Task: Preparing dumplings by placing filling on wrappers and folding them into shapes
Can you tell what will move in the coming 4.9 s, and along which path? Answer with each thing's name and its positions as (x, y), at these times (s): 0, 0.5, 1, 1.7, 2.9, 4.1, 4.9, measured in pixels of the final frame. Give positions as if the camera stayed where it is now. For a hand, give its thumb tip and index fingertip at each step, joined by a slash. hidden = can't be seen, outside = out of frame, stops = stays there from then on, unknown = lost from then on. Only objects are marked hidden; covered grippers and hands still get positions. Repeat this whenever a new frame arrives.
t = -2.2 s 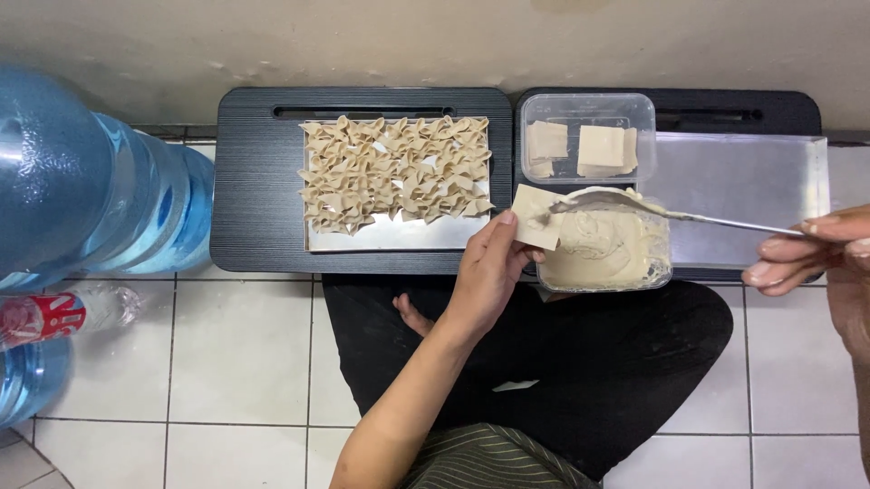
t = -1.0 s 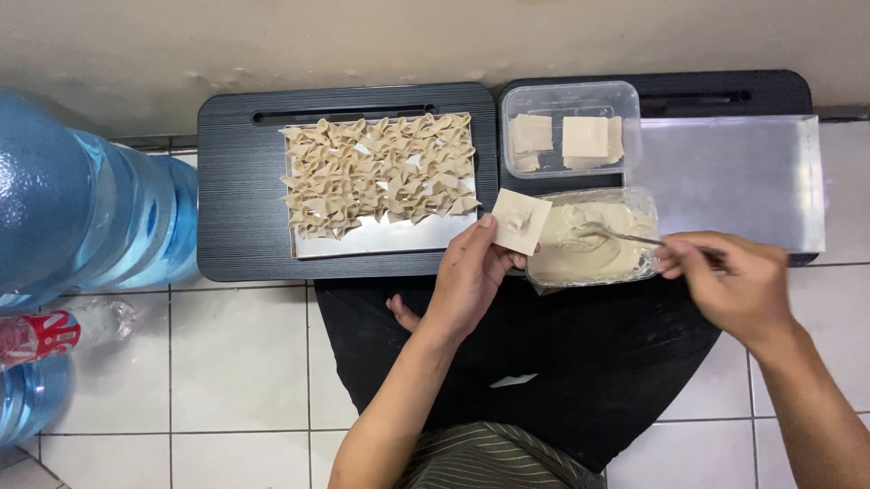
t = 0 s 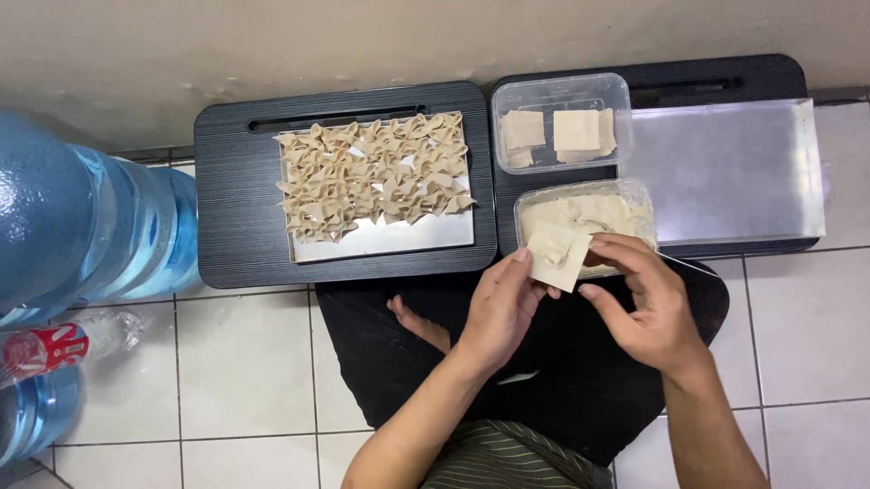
square dumpling wrapper with filling: (557, 255) (555, 259) (566, 264) (555, 270) (539, 280) stops
left hand: (524, 248)/(556, 263) (527, 260)/(563, 263) (548, 294)/(543, 241) (554, 294)/(531, 235) (527, 299)/(519, 249) (523, 298)/(525, 256) (524, 295)/(510, 265)
right hand: (581, 287)/(592, 245) (568, 287)/(586, 251) (589, 283)/(597, 256) (587, 277)/(588, 262) (569, 292)/(573, 278) stops

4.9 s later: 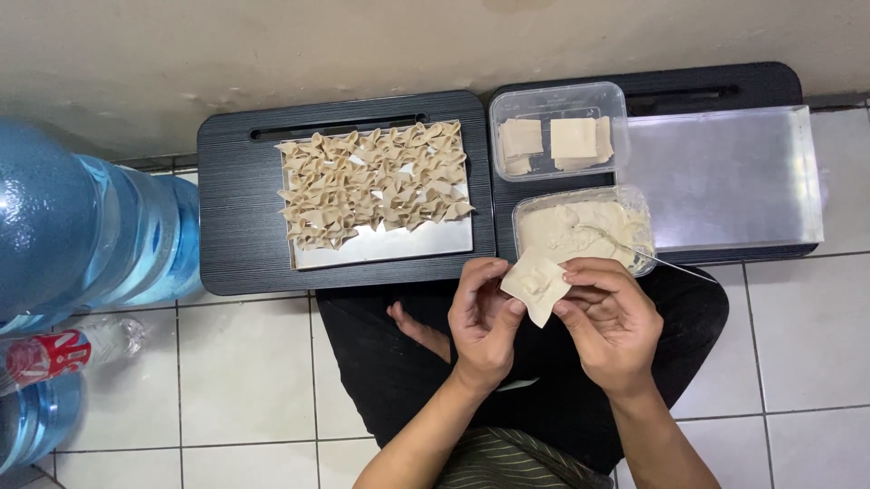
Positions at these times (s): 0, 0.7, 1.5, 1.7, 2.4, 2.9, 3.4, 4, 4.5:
left hand: (522, 297)/(508, 267) (523, 296)/(512, 279) (526, 300)/(512, 278) (523, 297)/(511, 277) (525, 298)/(513, 278) (528, 300)/(519, 281) (532, 299)/(511, 267) (529, 300)/(527, 282) (530, 309)/(528, 278)
right hand: (562, 297)/(571, 276) (559, 296)/(569, 268) (552, 303)/(603, 242) (561, 299)/(603, 242) (558, 300)/(592, 249) (558, 300)/(588, 254) (554, 298)/(592, 253) (552, 303)/(596, 258) (553, 301)/(599, 262)

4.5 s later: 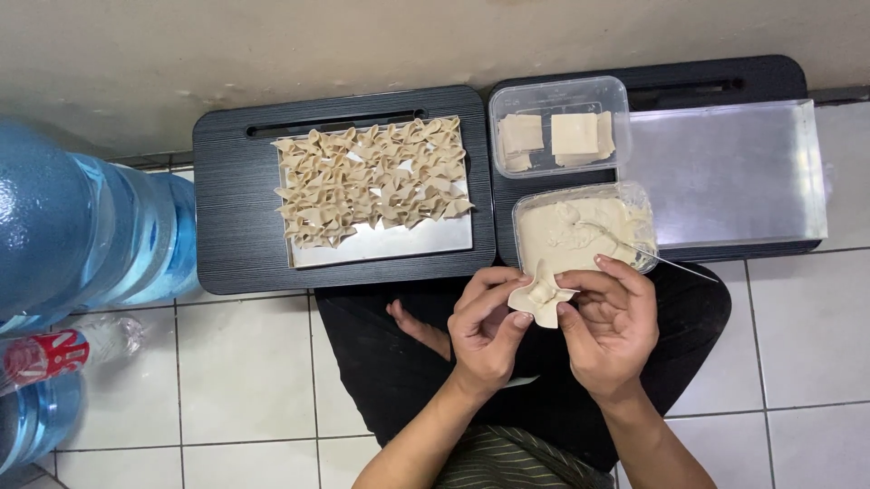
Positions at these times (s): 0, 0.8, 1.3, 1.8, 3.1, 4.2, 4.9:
left hand: (531, 310)/(530, 278) (527, 306)/(535, 283) (526, 307)/(533, 284) (531, 310)/(538, 290) (531, 313)/(530, 283) (537, 317)/(518, 282) (540, 316)/(536, 303)
right hand: (555, 302)/(603, 261) (560, 305)/(604, 267) (569, 306)/(604, 269) (564, 308)/(605, 271) (559, 315)/(564, 307) (560, 313)/(590, 277) (560, 312)/(590, 279)

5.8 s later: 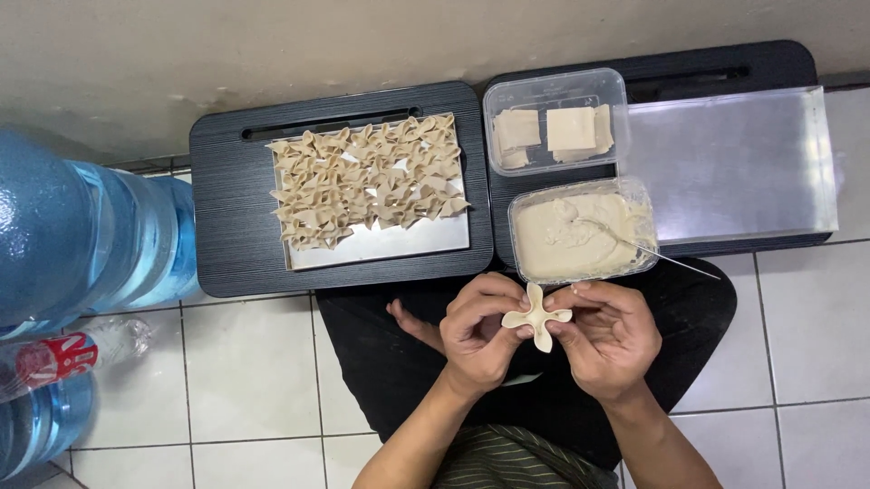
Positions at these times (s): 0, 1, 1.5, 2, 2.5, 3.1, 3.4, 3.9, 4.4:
right hand: (551, 319)/(582, 289) (545, 309)/(549, 303) (547, 306)/(556, 299) (553, 309)/(583, 281) (556, 312)/(584, 291) (551, 314)/(574, 294) (551, 314)/(571, 293) (547, 315)/(569, 294) (548, 311)/(561, 302)

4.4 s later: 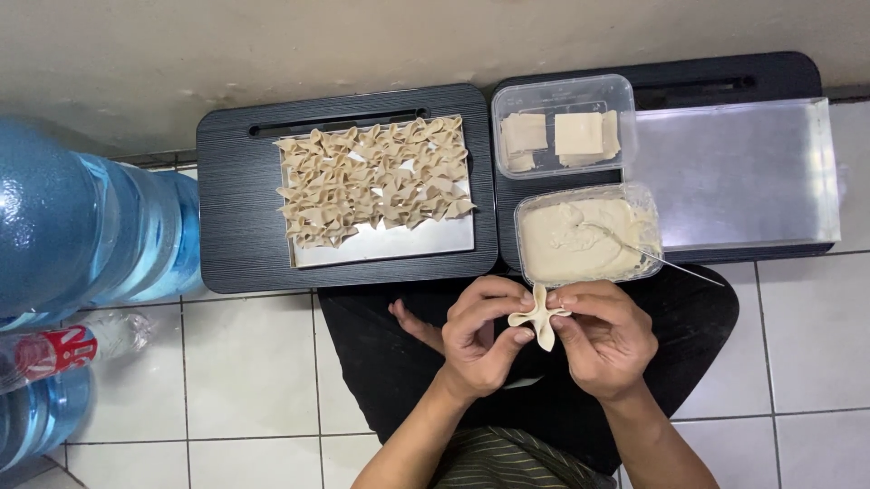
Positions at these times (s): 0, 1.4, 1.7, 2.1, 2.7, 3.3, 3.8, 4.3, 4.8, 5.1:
left hand: (534, 325)/(534, 305) (522, 314)/(531, 305) (520, 312)/(530, 303) (527, 315)/(529, 303) (525, 315)/(527, 306) (502, 311)/(524, 293) (528, 301)/(531, 291) (531, 300)/(534, 293) (525, 323)/(531, 303) (537, 317)/(539, 306)
right hand: (552, 313)/(566, 305) (553, 307)/(543, 306) (545, 313)/(539, 303) (539, 311)/(539, 304) (537, 312)/(536, 308) (547, 310)/(546, 306) (546, 311)/(547, 303) (547, 313)/(549, 305) (561, 310)/(564, 303) (555, 308)/(557, 301)

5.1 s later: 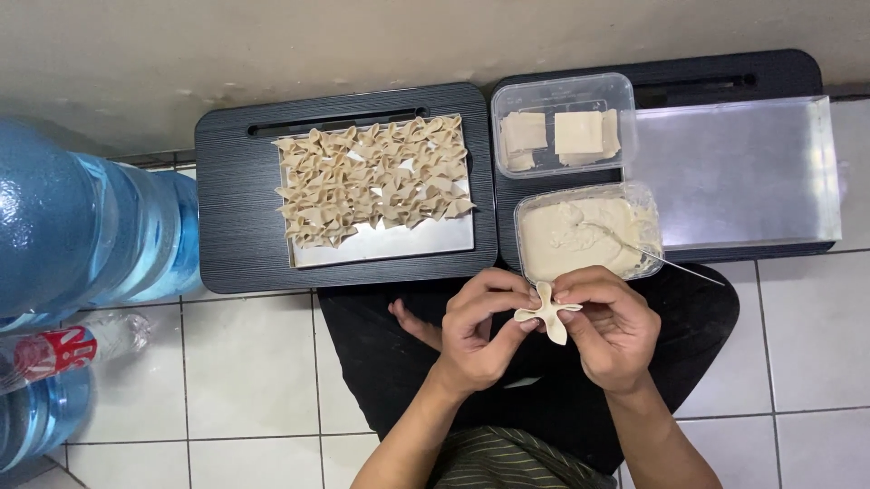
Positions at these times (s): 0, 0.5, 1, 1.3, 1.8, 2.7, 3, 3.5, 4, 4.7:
square dumpling wrapper with filling: (548, 311) (545, 314) (538, 314) (535, 310) (518, 303) (363, 258) (355, 240) (365, 232) stops
left hand: (539, 317)/(540, 305) (537, 314)/(537, 306) (535, 313)/(534, 306) (531, 307)/(528, 303) (508, 295)/(515, 289) (478, 368)/(484, 373) (466, 365)/(475, 364) (475, 345)/(483, 345) (520, 330)/(527, 335) (524, 332)/(532, 341)
right hand: (556, 308)/(558, 301) (549, 310)/(551, 306) (542, 310)/(544, 306) (540, 306)/(539, 301) (543, 290)/(533, 274) (381, 248)/(377, 246) (372, 234)/(369, 228) (445, 235)/(442, 216) (604, 168)/(600, 124) (597, 150)/(594, 123)

